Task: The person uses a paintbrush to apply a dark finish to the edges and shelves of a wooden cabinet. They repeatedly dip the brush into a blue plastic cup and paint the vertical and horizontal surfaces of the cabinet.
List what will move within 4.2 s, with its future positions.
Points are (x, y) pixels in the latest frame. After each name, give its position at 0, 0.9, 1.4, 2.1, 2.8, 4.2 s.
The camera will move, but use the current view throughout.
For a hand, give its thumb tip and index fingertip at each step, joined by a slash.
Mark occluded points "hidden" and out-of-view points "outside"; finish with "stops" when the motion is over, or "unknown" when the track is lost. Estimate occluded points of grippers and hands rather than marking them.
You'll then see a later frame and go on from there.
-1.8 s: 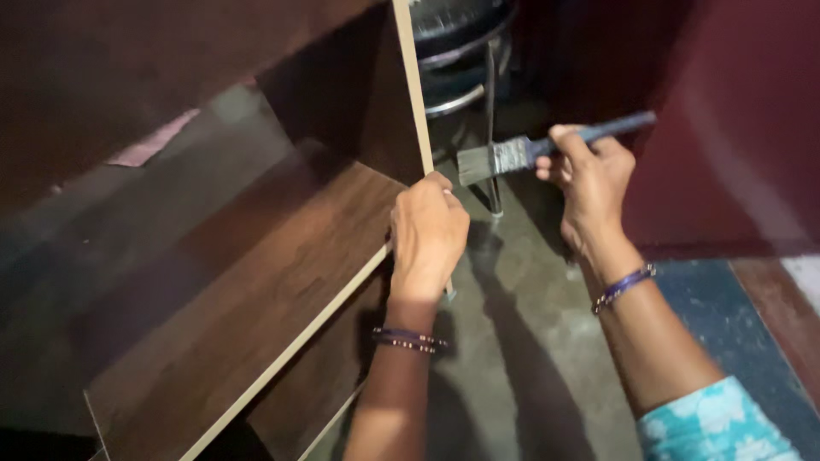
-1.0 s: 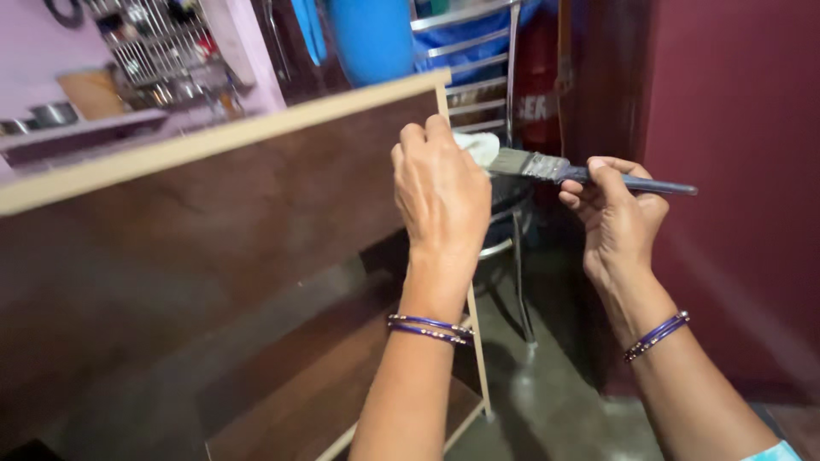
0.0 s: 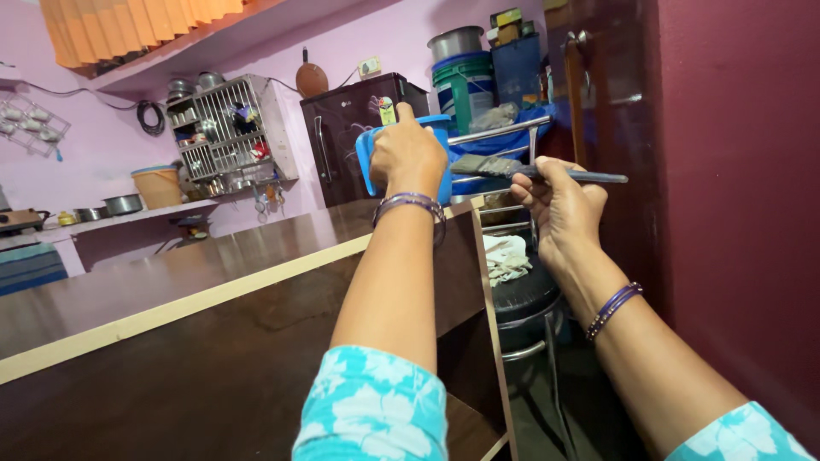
paintbrush with dark blue handle: (536, 172) (573, 189) (660, 236) (643, 326) (584, 395) (580, 416)
blue plastic mug: (413, 161) (439, 171) (471, 270) (507, 455) outside outside
left hand: (429, 130)/(403, 116) (461, 132)/(429, 117) (490, 238)/(449, 222) outside outside outside
right hand: (543, 159)/(543, 163) (585, 175)/(584, 180) (669, 218)/(667, 225) (656, 304)/(652, 309) (582, 376)/(577, 377) (595, 412)/(587, 409)

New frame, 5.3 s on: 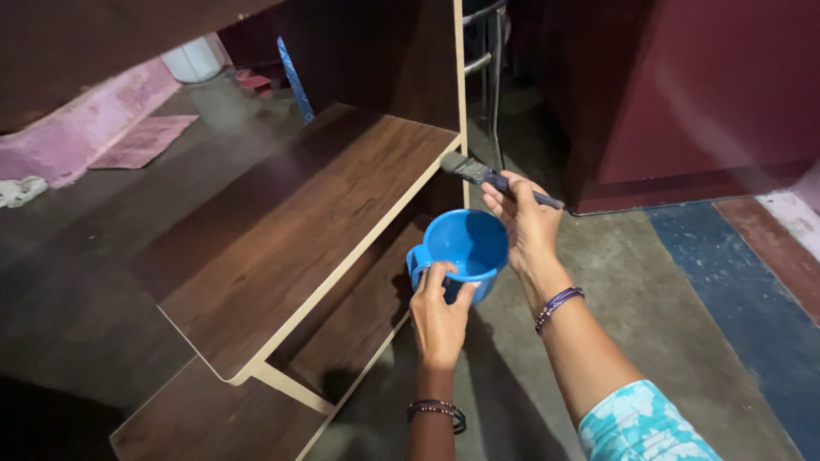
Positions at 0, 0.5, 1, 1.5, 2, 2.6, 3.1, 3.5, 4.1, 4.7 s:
paintbrush with dark blue handle: (501, 183) (534, 231) (533, 249) (522, 215) (498, 176) (492, 179) (497, 176) (494, 179) (492, 182) (475, 201)
blue plastic mug: (464, 255) (477, 262) (490, 275) (496, 269) stops
left hand: (473, 283)/(453, 270) (488, 293)/(467, 281) (496, 309)/(480, 297) (478, 293)/(470, 271) (410, 283)/(425, 252) (431, 281)/(459, 255) (436, 300)/(461, 274) (433, 295)/(458, 269) (427, 293)/(453, 265) (420, 292)/(441, 266)
right hand: (515, 180)/(506, 176) (555, 226)/(542, 221) (551, 247)/(540, 242) (542, 212)/(532, 207) (508, 169)/(507, 170) (505, 177)/(503, 175) (507, 172)/(506, 171) (507, 174)/(502, 173) (503, 179)/(500, 176) (489, 196)/(481, 194)

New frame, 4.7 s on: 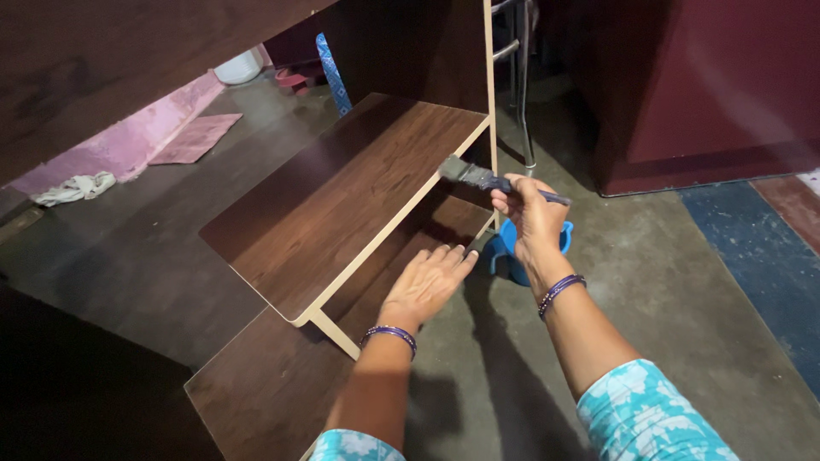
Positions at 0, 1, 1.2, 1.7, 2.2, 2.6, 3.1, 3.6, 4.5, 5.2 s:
paintbrush with dark blue handle: (504, 184) (494, 195) (489, 198) (494, 205) (504, 199) (478, 213) (483, 211) (484, 215) (481, 229) (408, 280)
left hand: (450, 276)/(471, 250) (440, 278)/(461, 252) (438, 278)/(460, 252) (432, 280)/(455, 252) (430, 281)/(447, 254) (433, 280)/(447, 255) (434, 282)/(449, 258) (429, 286)/(442, 260) (435, 317)/(423, 287) (424, 336)/(413, 305)
right hand: (517, 179)/(510, 177) (513, 188)/(503, 188) (512, 189)/(500, 189) (511, 199)/(501, 197) (520, 196)/(514, 193) (500, 204)/(490, 203) (499, 206)/(492, 203) (501, 210)/(494, 206) (500, 224)/(493, 222) (427, 269)/(418, 267)

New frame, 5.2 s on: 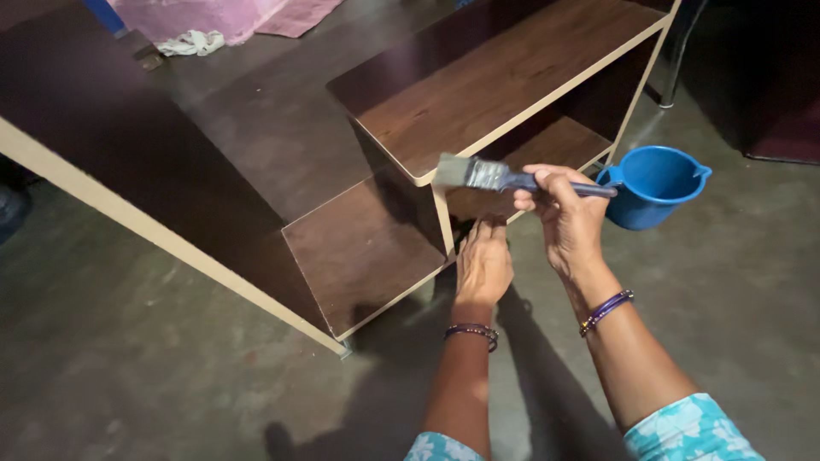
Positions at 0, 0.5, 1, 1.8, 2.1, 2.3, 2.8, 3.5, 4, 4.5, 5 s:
paintbrush with dark blue handle: (523, 181) (522, 192) (549, 182) (553, 185) (515, 195) (515, 197) (518, 187) (515, 199) (506, 202) (501, 203) (494, 216)
left hand: (502, 247)/(501, 216) (502, 251)/(505, 225) (501, 257)/(502, 225) (488, 263)/(492, 237) (490, 268)/(498, 252) (491, 270)/(498, 254) (489, 273)/(498, 255) (488, 276)/(496, 257) stops
right hand: (548, 175)/(536, 171) (545, 189)/(534, 184) (573, 180)/(565, 175) (578, 178)/(566, 175) (533, 194)/(524, 184) (530, 198)/(521, 186) (532, 185)/(523, 177) (527, 190)/(520, 183) (519, 195)/(510, 189) (513, 200)/(504, 193) (504, 213)/(496, 206)

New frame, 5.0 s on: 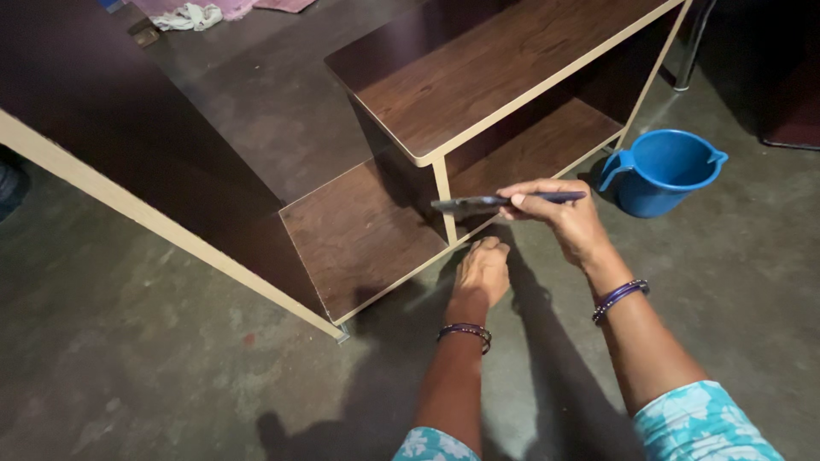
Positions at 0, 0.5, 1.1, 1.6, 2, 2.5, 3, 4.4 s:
paintbrush with dark blue handle: (505, 201) (506, 204) (505, 201) (506, 196) (527, 172) (529, 167) (514, 172) (510, 195)
right hand: (516, 198)/(507, 191) (517, 202)/(507, 195) (516, 200)/(507, 192) (514, 193)/(505, 186) (538, 164)/(527, 158) (546, 161)/(534, 153) (530, 167)/(520, 160) (523, 189)/(513, 184)

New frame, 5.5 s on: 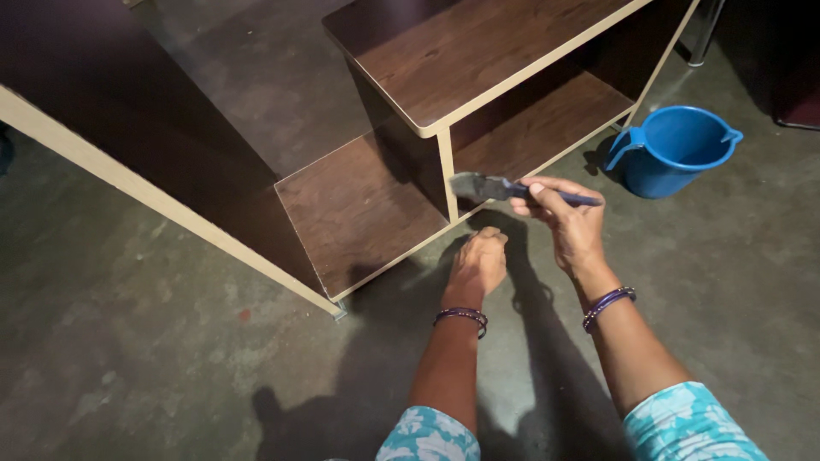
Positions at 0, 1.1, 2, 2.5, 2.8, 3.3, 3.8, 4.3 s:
paintbrush with dark blue handle: (523, 192) (510, 212) (512, 218) (508, 223) (519, 212) (678, 157) (716, 162) (719, 161)
blue plastic mug: (678, 151) (678, 151) (678, 151) (678, 151) (678, 151) (678, 151) (716, 149) (726, 147)
left hand: (497, 253)/(504, 244) (493, 257)/(500, 250) (488, 258)/(497, 247) (491, 257)/(499, 248) (497, 254)/(503, 245) (578, 211)/(585, 200) (641, 166)/(626, 139) (650, 168)/(624, 140)
right hand: (537, 188)/(529, 182) (523, 208)/(515, 204) (523, 213)/(515, 211) (516, 217)/(507, 216) (529, 207)/(521, 203) (689, 155)/(685, 148) (722, 152)/(720, 149) (717, 154)/(718, 151)

